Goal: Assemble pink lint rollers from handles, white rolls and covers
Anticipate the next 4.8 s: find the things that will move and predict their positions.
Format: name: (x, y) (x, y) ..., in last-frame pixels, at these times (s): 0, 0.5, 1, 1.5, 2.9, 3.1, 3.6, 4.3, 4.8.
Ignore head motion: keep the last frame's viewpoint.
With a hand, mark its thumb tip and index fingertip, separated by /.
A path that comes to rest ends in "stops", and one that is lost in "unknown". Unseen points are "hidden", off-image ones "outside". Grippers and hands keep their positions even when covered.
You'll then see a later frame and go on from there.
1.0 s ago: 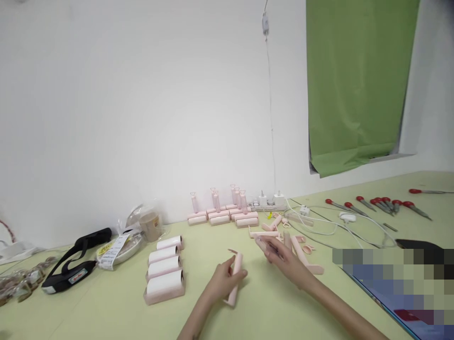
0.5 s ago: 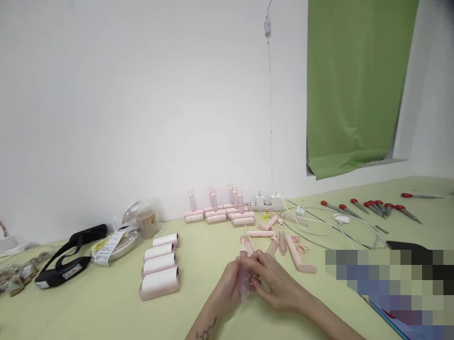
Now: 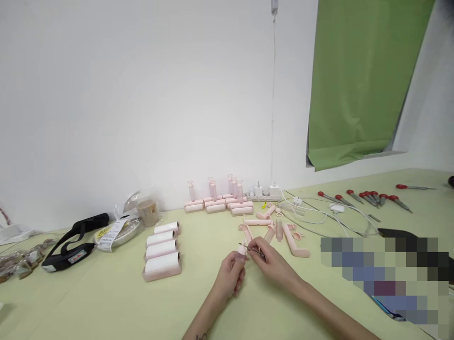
thin metal prying tool: (250, 248) (248, 270) (266, 281) hidden hidden hidden (252, 222) (241, 232) (233, 239)
pink roller frame: (242, 247) (249, 240) (249, 240) (249, 240) hidden hidden hidden hidden hidden
clear tube handle: (238, 272) (244, 277) (242, 299) hidden hidden hidden hidden hidden hidden
pink heart-loop handle cap: (243, 250) (253, 274) (272, 288) (274, 240) hidden hidden hidden hidden hidden
pink roller frame: (241, 205) (241, 205) (241, 205) (241, 205) (221, 236) (222, 227) (220, 267) (229, 276) (238, 272)
white lint roll: (242, 211) (242, 211) (242, 211) (242, 211) (221, 244) (218, 233) (211, 264) (220, 268) (227, 253)
translucent pink roller cover: (242, 213) (242, 213) (242, 213) (242, 213) (215, 256) (219, 249) stops
clear tube handle: (240, 193) (240, 193) (240, 193) (240, 193) (234, 226) (248, 219) (243, 266) (239, 271) (248, 268)
pink heart-loop handle cap: hidden hidden hidden hidden (243, 213) (275, 209) (268, 270) hidden hidden
left hand: (243, 256)/(246, 260) (248, 281)/(245, 289) (239, 301)/(233, 304) (244, 240)/(238, 234) (218, 261)/(208, 238) (210, 248)/(197, 230) (221, 249)/(217, 251) (230, 258)/(224, 254) (238, 249)/(231, 251)
right hand: (251, 250)/(252, 252) (250, 260)/(258, 275) (262, 260)/(283, 278) (279, 242)/(272, 231) (230, 222)/(235, 228) (248, 217)/(244, 219) (256, 231)/(251, 231) (245, 253)/(228, 245) (247, 249)/(235, 238)

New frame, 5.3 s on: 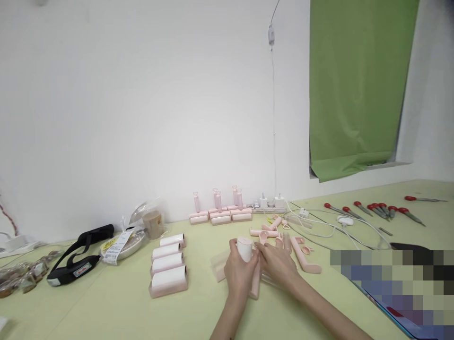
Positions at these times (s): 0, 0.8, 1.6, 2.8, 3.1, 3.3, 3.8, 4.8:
thin metal prying tool: (239, 253) (236, 256) (234, 260) (257, 279) (242, 281) (245, 288) (242, 275) (279, 251)
pink roller frame: (255, 277) (253, 292) (253, 292) (252, 284) (237, 284) (235, 288) (232, 276) (208, 267)
white lint roll: (245, 251) (218, 260) (196, 250) (200, 238) stops
translucent pink roller cover: (221, 266) (221, 266) (221, 270) (201, 244) stops
clear tube handle: (268, 280) hidden hidden hidden hidden (250, 293) (246, 281) (306, 274)
pink heart-loop handle cap: hidden (304, 295) hidden hidden hidden (293, 307) (306, 305) (334, 299)
left hand: (252, 249)/(241, 245) (222, 262)/(217, 253) (198, 248)/(189, 244) (221, 240)/(219, 243) (240, 264)/(244, 278) (239, 267)/(242, 288) (238, 261)/(241, 272) (216, 255)/(215, 251)
right hand: (262, 249)/(257, 246) (239, 257)/(238, 262) (233, 269)/(235, 267) (267, 288)/(269, 284) (249, 286)/(247, 283) (251, 292)/(251, 298) (246, 284)/(242, 285) (282, 261)/(275, 258)

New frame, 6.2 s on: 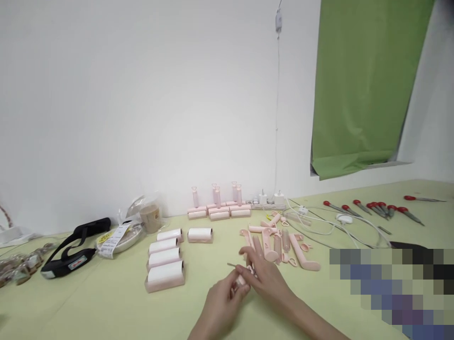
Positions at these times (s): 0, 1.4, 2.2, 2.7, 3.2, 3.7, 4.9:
thin metal prying tool: (235, 266) (269, 220) (240, 196) (254, 215) (272, 240) (234, 268) hidden
pink roller frame: (240, 208) (240, 208) (234, 216) (229, 241) (217, 287) (232, 307) outside
white lint roll: (240, 212) (240, 212) (234, 223) (229, 250) (206, 288) (221, 300) (208, 314)
translucent pink roller cover: (240, 216) (240, 216) (234, 228) (232, 268) (238, 271) stops
clear tube handle: (239, 196) (239, 196) (238, 204) (246, 228) (241, 276) (257, 305) hidden
pink heart-loop handle cap: hidden hidden (241, 189) (263, 214) (270, 273) (284, 313) hidden
left hand: (246, 282)/(245, 283) (245, 237)/(240, 235) (234, 245)/(220, 236) (226, 275)/(207, 245) (216, 259)/(215, 263) (232, 277)/(229, 271) (217, 285)/(209, 283)
right hand: (240, 268)/(244, 267) (273, 219)/(275, 222) (237, 201)/(242, 205) (250, 220)/(250, 225) (269, 247)/(269, 247) (247, 266)/(247, 274) (228, 290)/(222, 291)

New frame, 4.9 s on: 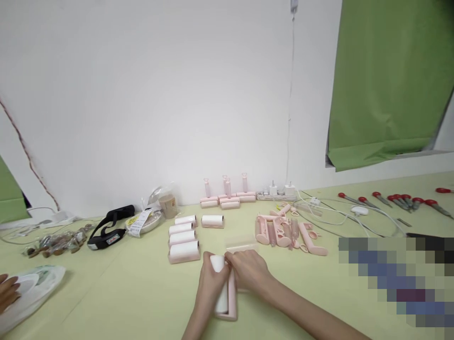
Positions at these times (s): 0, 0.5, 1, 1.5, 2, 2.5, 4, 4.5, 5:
thin metal prying tool: hidden (241, 233) (248, 240) (247, 237) (247, 202) (249, 217) hidden hidden hidden
pink roller frame: (232, 295) (232, 274) (232, 274) (232, 274) (232, 274) (232, 274) (237, 266) (241, 240) (245, 237)
white lint roll: (220, 280) (225, 232) (232, 242) (229, 243) (237, 217) (216, 202) (207, 225) stops
clear tube handle: hidden (250, 288) (250, 288) (250, 288) (250, 288) (250, 288) (251, 267) (287, 243) (246, 241)
pink heart-loop handle cap: hidden hidden (277, 299) (277, 299) (277, 299) (277, 299) (290, 286) (296, 262) (248, 226)
left hand: (227, 260)/(220, 258) (231, 234)/(226, 226) (239, 243)/(235, 234) (233, 245)/(227, 228) (240, 219)/(237, 208) (229, 201)/(216, 189) (249, 252)/(246, 253) (245, 232)/(244, 229) (242, 227)/(255, 235)
right hand: (237, 265)/(232, 266) (247, 233)/(244, 239) (254, 238)/(248, 244) (254, 236)/(253, 244) (249, 198)/(247, 197) (251, 214)/(246, 219) (256, 278)/(256, 280) (274, 230)/(265, 228) (253, 242)/(243, 227)

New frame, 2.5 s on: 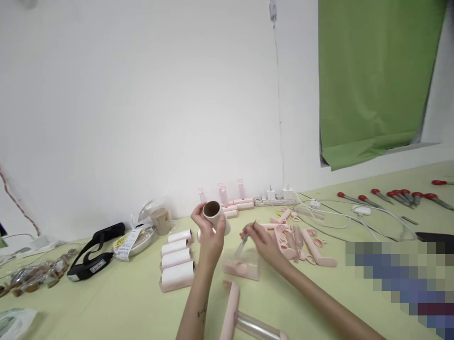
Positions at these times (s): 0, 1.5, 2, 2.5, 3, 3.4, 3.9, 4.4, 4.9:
thin metal prying tool: (249, 230) hidden hidden hidden hidden (263, 304) (244, 232) (235, 198) hidden
pink roller frame: (231, 311) (240, 291) (242, 257) (247, 252) (251, 247) stops
white lint roll: (212, 215) (205, 240) stops
clear tube handle: (258, 328) (256, 295) (295, 263) (246, 266) (241, 290) (257, 322) hidden hidden hidden
pink heart-loop handle cap: (284, 336) (304, 319) (309, 287) (248, 247) (245, 260) hidden hidden hidden hidden
left hand: (225, 215)/(210, 203) (253, 272)/(250, 273) (246, 246)/(245, 242) (242, 243)/(257, 251) (244, 267)/(253, 272) (260, 326)/(252, 332) (249, 247)/(241, 245) (272, 268)/(247, 237) (238, 251)/(226, 237)
right hand: (251, 227)/(246, 232) (263, 304)/(263, 306) (278, 244)/(267, 240) (255, 261)/(243, 243) (256, 253)/(254, 259) (258, 285)/(276, 304) unknown

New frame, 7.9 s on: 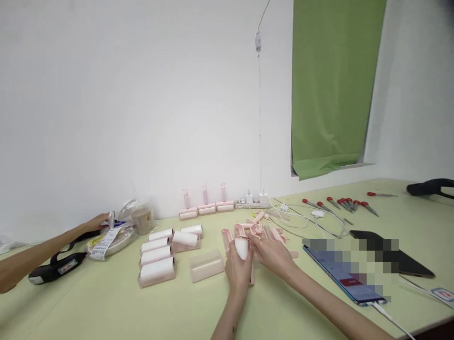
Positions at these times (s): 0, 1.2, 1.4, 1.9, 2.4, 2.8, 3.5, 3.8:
thin metal prying tool: hidden (208, 253) (210, 254) (216, 226) (223, 221) (228, 218) (234, 221) hidden
pink roller frame with clear handle: (251, 271) (241, 250) (241, 250) (241, 250) (241, 250) (241, 250) (241, 250) (246, 258)
white lint roll: (241, 249) (196, 257) (197, 258) (189, 249) (195, 231) (194, 233) (185, 247) (182, 246)
translucent pink roller cover: (206, 266) (206, 266) (206, 266) (206, 266) (206, 266) (206, 266) (200, 255) (181, 256)
left hand: (248, 245)/(238, 240) (200, 258)/(196, 245) (200, 260)/(196, 245) (195, 254)/(189, 238) (203, 232)/(198, 224) (205, 240)/(196, 221) (201, 258)/(204, 246) (213, 253)/(214, 245)
right hand: (257, 245)/(245, 232) (214, 252)/(213, 258) (214, 252)/(214, 259) (218, 228)/(217, 231) (205, 251)/(200, 234) (229, 219)/(224, 220) (233, 224)/(232, 230) (257, 273)/(259, 264)

